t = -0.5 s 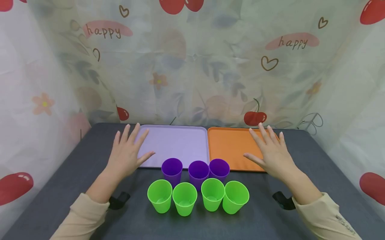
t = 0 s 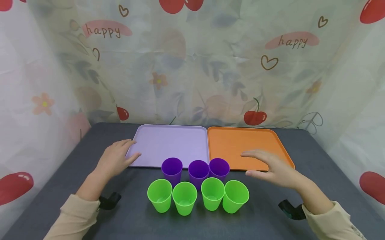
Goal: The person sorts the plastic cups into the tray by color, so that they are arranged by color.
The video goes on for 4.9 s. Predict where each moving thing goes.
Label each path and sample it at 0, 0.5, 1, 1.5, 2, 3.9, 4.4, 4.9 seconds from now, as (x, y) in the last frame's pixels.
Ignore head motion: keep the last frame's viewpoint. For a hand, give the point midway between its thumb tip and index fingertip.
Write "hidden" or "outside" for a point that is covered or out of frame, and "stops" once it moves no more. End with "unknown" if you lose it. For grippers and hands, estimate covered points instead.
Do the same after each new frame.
green plastic cup: (235, 197) (235, 197) (235, 196) (236, 196) (241, 192) (212, 137) (191, 131) (175, 132)
left hand: (140, 147) (138, 155) (136, 158) stops
right hand: (242, 162) (236, 185) (236, 190) (236, 191) (240, 186) (213, 135) (192, 128) (175, 129)

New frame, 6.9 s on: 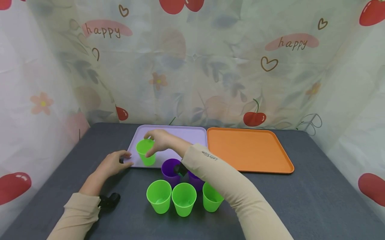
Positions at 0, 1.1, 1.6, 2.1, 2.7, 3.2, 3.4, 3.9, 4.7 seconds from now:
right hand: (147, 146) (147, 141) (161, 136) (188, 145) (213, 168) (215, 182) (215, 185) stops

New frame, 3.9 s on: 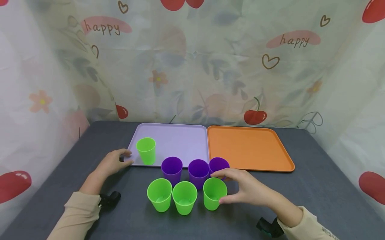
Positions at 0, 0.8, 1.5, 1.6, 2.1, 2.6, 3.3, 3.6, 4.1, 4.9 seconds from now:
green plastic cup: (214, 193) (215, 193) (220, 184) (221, 182) (223, 172) (221, 158) (215, 146) (211, 141) (200, 136) (187, 135)
right hand: (214, 186) (215, 186) (221, 176) (222, 174) (225, 165) (224, 153) (217, 140) (212, 135) (200, 131) (187, 128)

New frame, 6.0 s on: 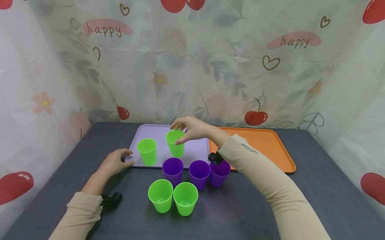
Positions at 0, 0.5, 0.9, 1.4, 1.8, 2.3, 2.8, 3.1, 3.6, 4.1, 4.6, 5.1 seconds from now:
green plastic cup: (176, 143) (169, 146) (168, 148) stops
right hand: (174, 136) (168, 140) (167, 141) (167, 143) (166, 144) (165, 145) (164, 137) (167, 133) (182, 141) (193, 156) (191, 164) (188, 174)

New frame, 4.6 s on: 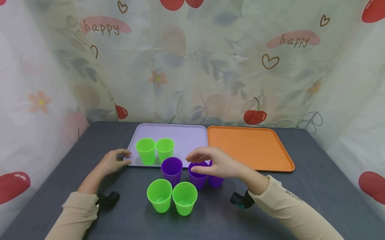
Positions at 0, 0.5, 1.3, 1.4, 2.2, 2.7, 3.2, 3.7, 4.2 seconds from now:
green plastic cup: (185, 198) (185, 198) (185, 198) (185, 198) (185, 198) (186, 195) (188, 189) (193, 179) (196, 169)
right hand: (190, 164) (188, 174) (184, 190) (184, 191) (184, 193) (186, 189) (188, 183) (194, 172) (197, 162)

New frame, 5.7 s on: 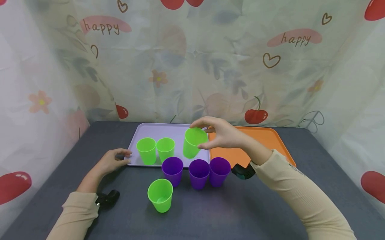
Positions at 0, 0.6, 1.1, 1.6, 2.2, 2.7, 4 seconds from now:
green plastic cup: (194, 142) (191, 142) (190, 144) (188, 147) (187, 150) (185, 152) (185, 152)
right hand: (195, 137) (191, 136) (189, 138) (187, 141) (186, 144) (184, 147) (184, 138)

